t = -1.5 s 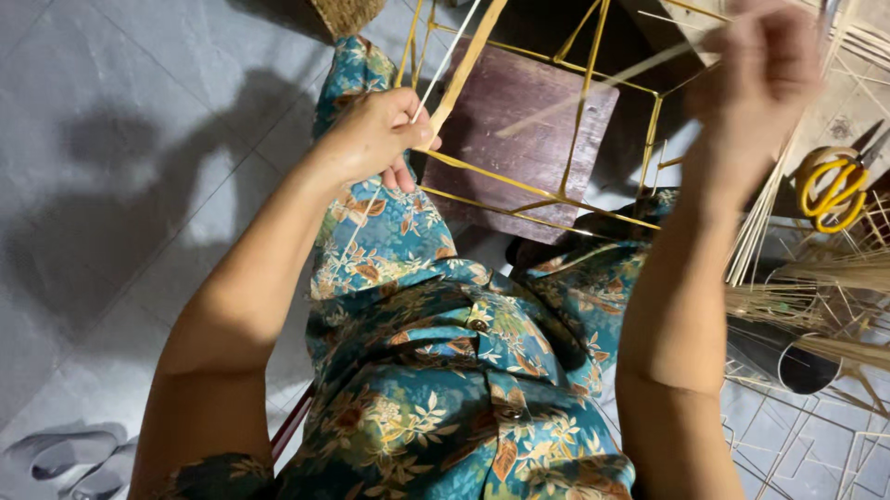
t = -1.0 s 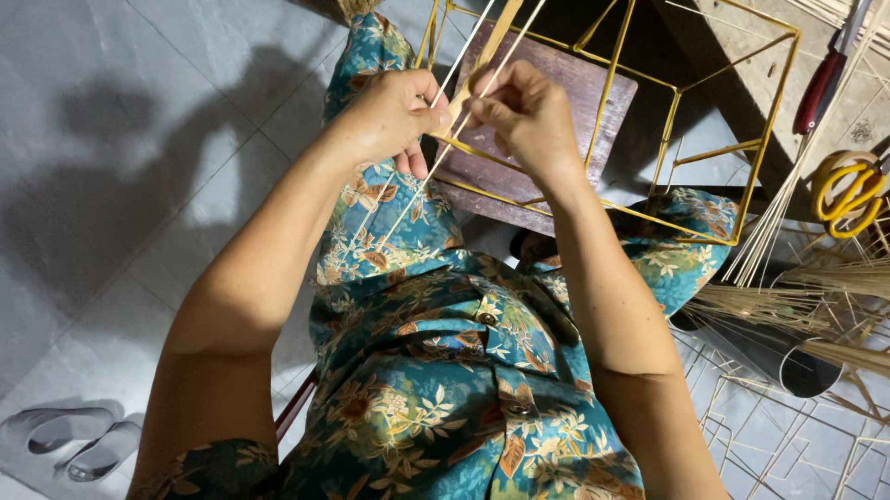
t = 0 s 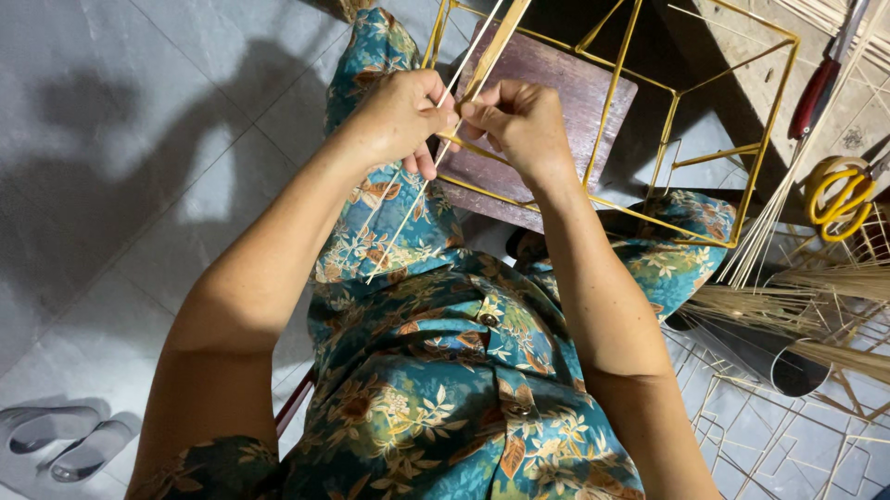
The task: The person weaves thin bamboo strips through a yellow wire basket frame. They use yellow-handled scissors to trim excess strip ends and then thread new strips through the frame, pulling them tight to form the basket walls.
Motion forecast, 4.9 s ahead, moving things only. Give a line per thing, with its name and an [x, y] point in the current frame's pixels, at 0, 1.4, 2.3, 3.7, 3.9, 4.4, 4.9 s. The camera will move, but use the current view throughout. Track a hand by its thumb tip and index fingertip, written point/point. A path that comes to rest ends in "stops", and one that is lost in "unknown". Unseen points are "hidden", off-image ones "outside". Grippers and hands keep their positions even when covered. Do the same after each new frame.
yellow wire basket frame: [606, 100] [610, 96] [609, 100] [611, 100] [616, 98] [625, 101] [622, 107]
flat tan fibre strip: [503, 33] [519, 11] [503, 179] [497, 188] [516, 177] [556, 177] [682, 92]
thin bamboo stick: [460, 67] [468, 56] [469, 61] [470, 62] [475, 60] [480, 59] [494, 42]
thin bamboo stick: [476, 92] [482, 75] [462, 82] [462, 83] [466, 84] [501, 72] [469, 72]
left hand: [452, 113]/[447, 115] [446, 116]/[454, 98] [457, 119]/[454, 135] [467, 120]/[462, 137] [464, 120]/[468, 128] [482, 132]/[486, 115] [474, 139]/[473, 118]
right hand: [467, 104]/[468, 110] [467, 128]/[489, 81] [493, 198]/[493, 226] [497, 194]/[487, 211] [512, 182]/[501, 207] [564, 166]/[535, 187] outside/[633, 23]

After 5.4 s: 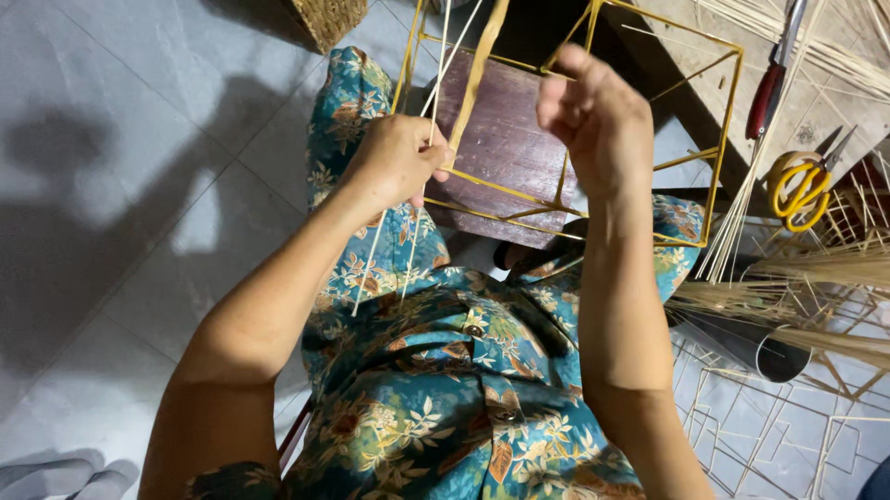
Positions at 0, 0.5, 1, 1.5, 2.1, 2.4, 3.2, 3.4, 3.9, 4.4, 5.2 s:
yellow wire basket frame: [573, 111] [562, 118] [553, 113] [555, 110] [553, 111] [555, 112] [571, 117] stops
flat tan fibre strip: [485, 49] [479, 47] [473, 42] [475, 40] [475, 38] [475, 41] [485, 65] [488, 63] [486, 70] [486, 62] [491, 206]
thin bamboo stick: [437, 83] [435, 71] [437, 55] [438, 54] [437, 51] [436, 58] [435, 88] [433, 92] [432, 96] [435, 87] [437, 89]
thin bamboo stick: [437, 97] [416, 62] [407, 45] [408, 45] [407, 43] [413, 52] [438, 101] [437, 107] [436, 111] [448, 100] [456, 99]
thin bamboo stick: hidden hidden hidden hidden hidden [849, 128] [517, 113] [479, 117] [463, 138] [463, 121] [467, 115]
left hand: [446, 152]/[446, 161] [429, 158]/[425, 166] [422, 156]/[418, 163] [422, 156]/[418, 163] [420, 155]/[416, 163] [423, 156]/[420, 163] [450, 145]/[446, 148] [449, 147]/[447, 148] [450, 150]/[448, 145] [448, 149]/[458, 146] [455, 146]/[456, 161]
right hand: [601, 61]/[565, 55] [779, 169]/[781, 157] [745, 158]/[757, 164] [745, 153]/[755, 161] [791, 142]/[787, 144] [833, 135]/[825, 130] [529, 96]/[534, 96] [479, 127]/[481, 127] [459, 153]/[464, 150] [474, 221]/[467, 198] [487, 210]/[480, 228]

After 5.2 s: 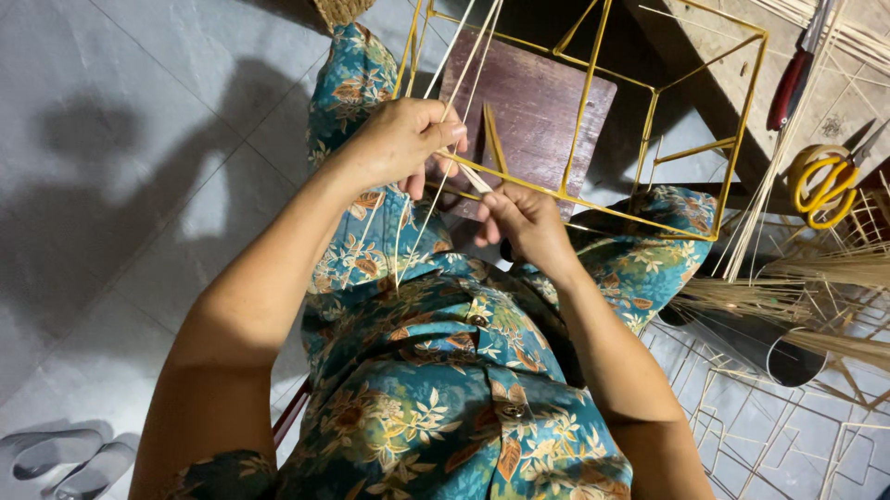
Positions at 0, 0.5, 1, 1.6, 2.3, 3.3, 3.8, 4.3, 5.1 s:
flat tan fibre strip: [494, 194] [608, 169] [511, 56] [499, 211] [614, 118] [516, 48] [516, 47] [514, 49] [515, 57]
thin bamboo stick: [439, 69] [442, 65] [439, 65] [434, 65] [451, 63] stops
thin bamboo stick: [470, 97] [457, 93] [461, 94] [469, 91] [473, 85] [460, 59] [461, 56] [462, 59] [475, 85]
thin bamboo stick: hidden hidden hidden hidden hidden hidden hidden [869, 139] [597, 95]
left hand: [457, 129]/[457, 146] [470, 145]/[455, 139] [461, 142]/[454, 145] [456, 131]/[457, 127] [462, 144]/[471, 133] [457, 156]/[453, 164] [457, 154]/[452, 165] [456, 153]/[452, 161] [473, 141]/[468, 145]
right hand: [489, 198]/[481, 216] [607, 116]/[543, 120] [478, 189]/[504, 133] [496, 219]/[487, 234] [620, 47]/[578, 65] [768, 151]/[785, 157] [800, 146]/[802, 148] [864, 143]/[863, 132] [617, 76]/[623, 74]

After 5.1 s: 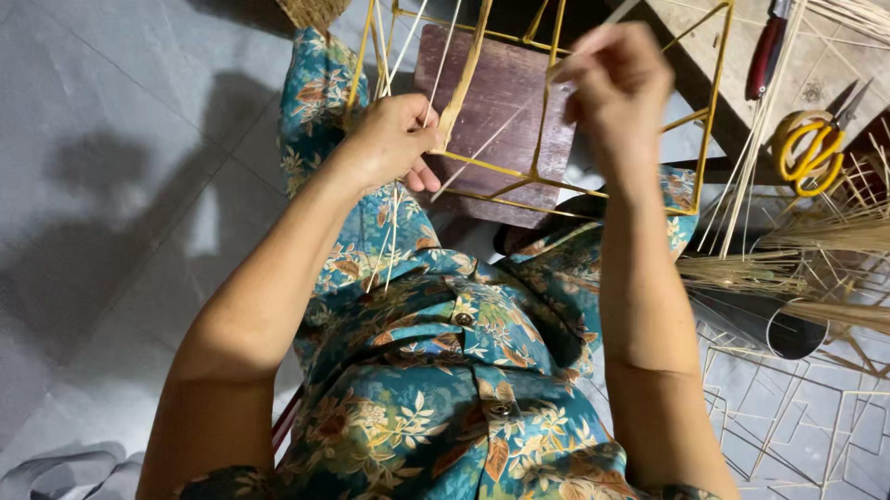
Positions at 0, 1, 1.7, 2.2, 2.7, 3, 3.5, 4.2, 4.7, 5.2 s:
flat tan fibre strip: [476, 44] [480, 45] [476, 45] [486, 194] [497, 182] [532, 48] [509, 61] [525, 184] [562, 122] [520, 49]
thin bamboo stick: [438, 76] [438, 85] [448, 83] [453, 78] [441, 77] [442, 75] [445, 74] [453, 76] [464, 60] [461, 41]
thin bamboo stick: [559, 75] [470, 103] [470, 102] [461, 99] [456, 92] [449, 95] [445, 97] [466, 99] [477, 84] [466, 63]
left hand: [441, 133]/[438, 138] [445, 138]/[436, 122] [444, 137]/[456, 142] [449, 135]/[454, 149] [461, 163]/[451, 137] [463, 150]/[445, 142] [456, 144]/[446, 142] [455, 142]/[458, 129] [459, 143]/[462, 144] [457, 158]/[452, 172]
right hand: [577, 53]/[582, 50] [467, 108]/[466, 116] [443, 146]/[449, 115] [484, 195]/[478, 213] [498, 158]/[470, 161] [579, 120]/[526, 114] [459, 164]/[476, 112] [522, 187]/[502, 206] [563, 64]/[521, 72] [607, 55]/[554, 52]

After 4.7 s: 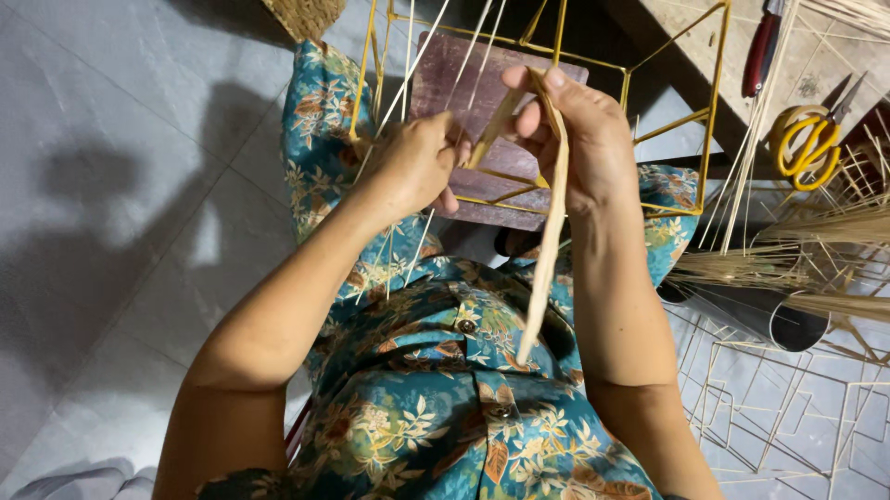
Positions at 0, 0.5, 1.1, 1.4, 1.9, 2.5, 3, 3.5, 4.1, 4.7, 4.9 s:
yellow wire basket frame: [551, 86] [541, 86] [530, 99] [528, 91] [528, 89] [535, 90] [542, 90] [539, 79] [529, 86] [536, 84] [540, 84]
flat tan fibre strip: [559, 128] [515, 55] [506, 45] [509, 41] [506, 44] [503, 63] [504, 65] [519, 25] [509, 29] [510, 41] [509, 52]
thin bamboo stick: [474, 92] [462, 71] [443, 66] [445, 63] [444, 61] [455, 74] [463, 86] [467, 51] [453, 45] [463, 59] [467, 69]
thin bamboo stick: hidden hidden hidden hidden hidden outside [599, 84] [625, 42] [656, 95] [588, 81] [538, 92]
left hand: [458, 150]/[461, 151] [457, 164]/[452, 178] [445, 166]/[440, 174] [444, 165]/[439, 169] [444, 161]/[441, 166] [452, 158]/[447, 166] [464, 154]/[460, 156] [459, 165]/[455, 158] [448, 158]/[443, 157] [457, 162]/[452, 158] [461, 159]/[456, 156]
right hand: [558, 71]/[517, 80] [601, 60]/[549, 57] [747, 119]/[764, 120] [758, 109]/[763, 114] [781, 100]/[784, 104] outside [631, 52]/[631, 53] outside outside [606, 57]/[593, 64] [552, 59]/[543, 63]

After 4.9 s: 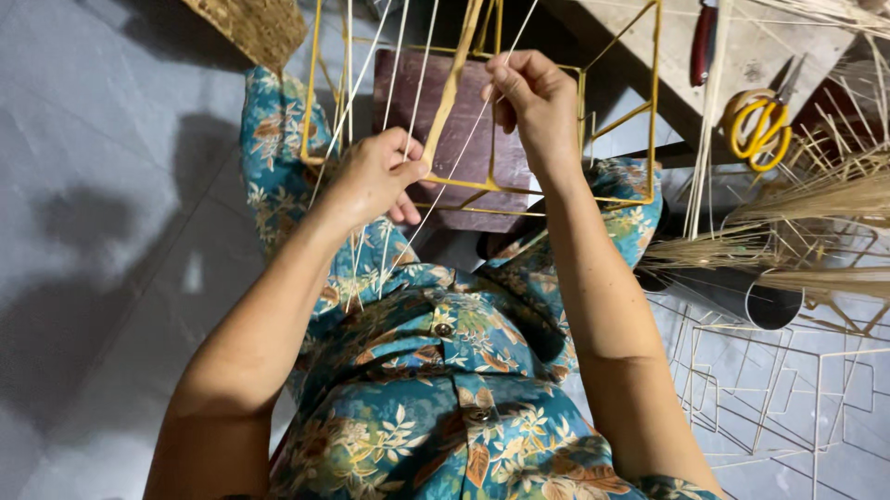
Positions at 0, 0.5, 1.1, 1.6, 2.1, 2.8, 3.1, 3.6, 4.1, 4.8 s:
yellow wire basket frame: [494, 86] [492, 97] [496, 104] [495, 103] [496, 97] [498, 101] [498, 96] stops
flat tan fibre strip: [460, 58] [455, 91] [456, 88] [454, 88] [459, 77] [476, 213] [489, 225] [470, 85] [457, 209] [524, 160]
thin bamboo stick: [421, 78] [422, 101] [419, 108] [419, 110] [423, 105] [428, 106] [422, 106] [423, 104] [415, 104] [424, 94]
thin bamboo stick: [492, 94] [454, 111] [451, 127] [436, 135] [441, 134] [436, 133] [420, 126] [420, 129] [423, 127] [439, 117]
left hand: [425, 166]/[420, 163] [429, 163]/[424, 159] [430, 162]/[425, 152] [426, 160]/[433, 139] [419, 161]/[437, 158] [433, 157]/[434, 169] [430, 185]/[430, 163] [437, 163]/[430, 163] [437, 161]/[433, 174] [435, 173]/[435, 129]
right hand: [502, 62]/[494, 66] [464, 55]/[458, 59] [419, 246]/[406, 234] [430, 216]/[417, 231] [424, 174]/[422, 142] [477, 214]/[475, 233] [477, 196]/[462, 221] [460, 221]/[460, 184] [455, 211]/[446, 220] [519, 121]/[482, 126]

